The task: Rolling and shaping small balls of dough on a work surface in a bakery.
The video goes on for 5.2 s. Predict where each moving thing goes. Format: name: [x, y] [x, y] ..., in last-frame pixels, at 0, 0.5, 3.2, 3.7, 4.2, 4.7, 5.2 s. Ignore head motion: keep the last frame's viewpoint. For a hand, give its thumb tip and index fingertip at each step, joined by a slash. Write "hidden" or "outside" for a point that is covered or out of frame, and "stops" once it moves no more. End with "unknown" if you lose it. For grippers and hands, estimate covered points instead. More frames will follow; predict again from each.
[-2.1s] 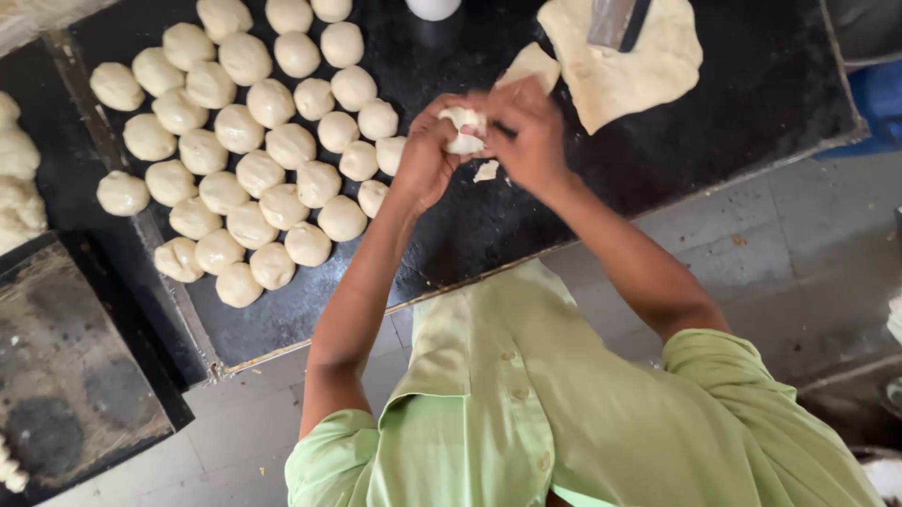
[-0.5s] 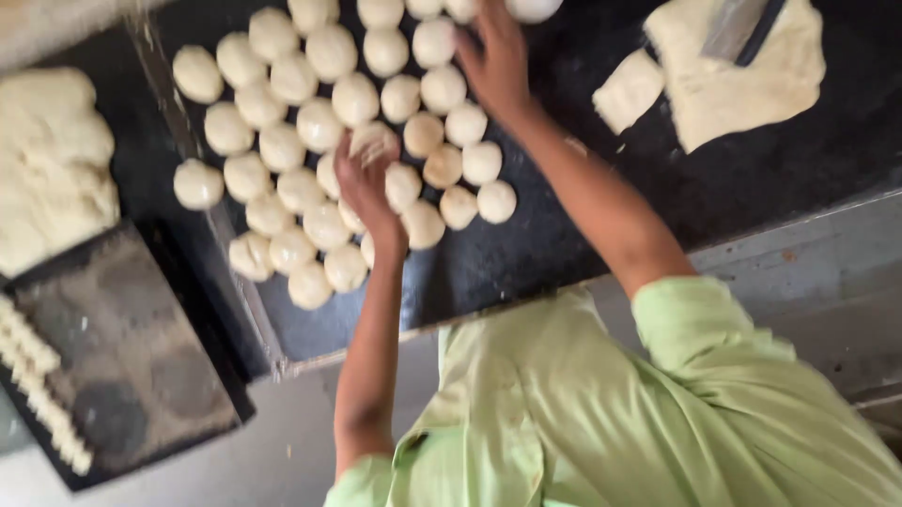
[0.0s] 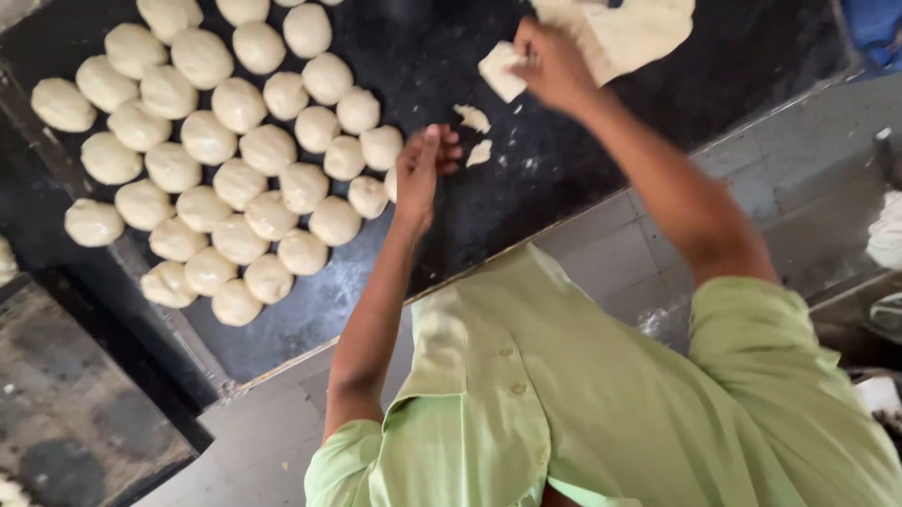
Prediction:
dough portion: [505, 70] [459, 132] [414, 97] [367, 111] [423, 110] [420, 137] [393, 148]
thin dough scrap: [472, 118] [472, 118] [472, 118] [472, 118] [402, 184] hidden hidden
left hand: [429, 131]/[443, 126] [441, 135]/[438, 103] [403, 91]/[390, 90] [353, 111]/[353, 94] [426, 115]/[422, 99] [412, 130]/[421, 112] [395, 147]/[388, 121]
right hand: [508, 72]/[524, 57] [467, 132]/[465, 66] unknown

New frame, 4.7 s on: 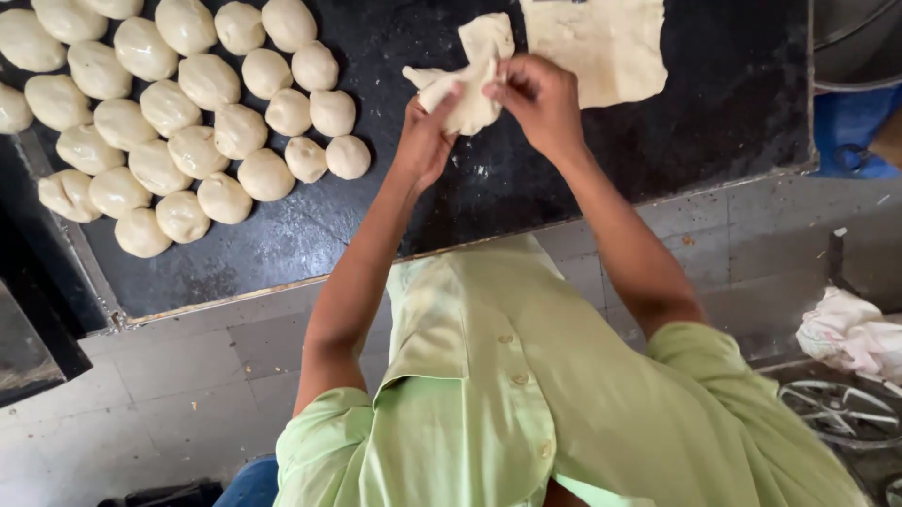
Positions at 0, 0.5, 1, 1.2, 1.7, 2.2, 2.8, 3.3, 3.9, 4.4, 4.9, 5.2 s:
dough portion: [462, 96] [433, 97] [442, 100] [455, 92] [443, 59] [443, 72] [406, 108] [385, 144] outside stops
small dough portion: [488, 34] [488, 34] [488, 34] [488, 34] [488, 34] [488, 34] [488, 34] [488, 34] [488, 34] [526, 42] [387, 115] [404, 90]
strip of dough: hidden hidden hidden hidden [484, 74] [484, 74] [484, 74] [484, 74] [484, 74] [484, 74] [437, 73] hidden
left hand: [453, 88]/[464, 74] [431, 99]/[432, 70] [451, 126]/[430, 90] [455, 103]/[445, 48] [452, 47]/[439, 15] [424, 67]/[434, 29] [326, 57]/[399, 35] [270, 94]/[325, 21] [331, 122]/[289, 82] [440, 123]/[436, 101] [385, 118]/[382, 89] [395, 85]/[407, 72]
right hand: [495, 85]/[498, 67] [436, 143]/[433, 102] [464, 98]/[449, 76] [472, 104]/[453, 79] [479, 129]/[489, 115] [448, 121]/[453, 73] [397, 145]/[406, 110] [354, 150]/[366, 105] outside [528, 67]/[535, 45] [449, 90]/[438, 53] [439, 106]/[427, 87]

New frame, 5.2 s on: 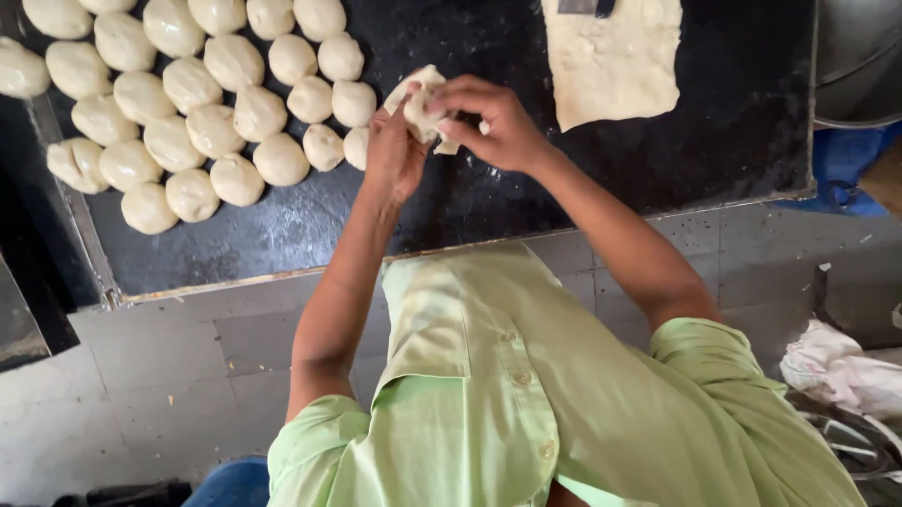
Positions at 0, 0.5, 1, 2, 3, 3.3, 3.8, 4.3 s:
small dough portion: [421, 104] [464, 109] [451, 97] [466, 112] outside [492, 21] stops
left hand: [408, 94]/[420, 80] [468, 125]/[452, 68] [429, 98]/[438, 62] [446, 123]/[475, 93] [326, 76]/[304, 23] [330, 156]/[300, 130] [388, 148]/[375, 122] [527, 173]/[526, 145]
right hand: [453, 116]/[441, 98] [481, 122]/[460, 84] [457, 103]/[461, 59] [466, 141]/[460, 70] [410, 10]/outside outside [522, 164]/[517, 150] [581, 87]/[585, 71]

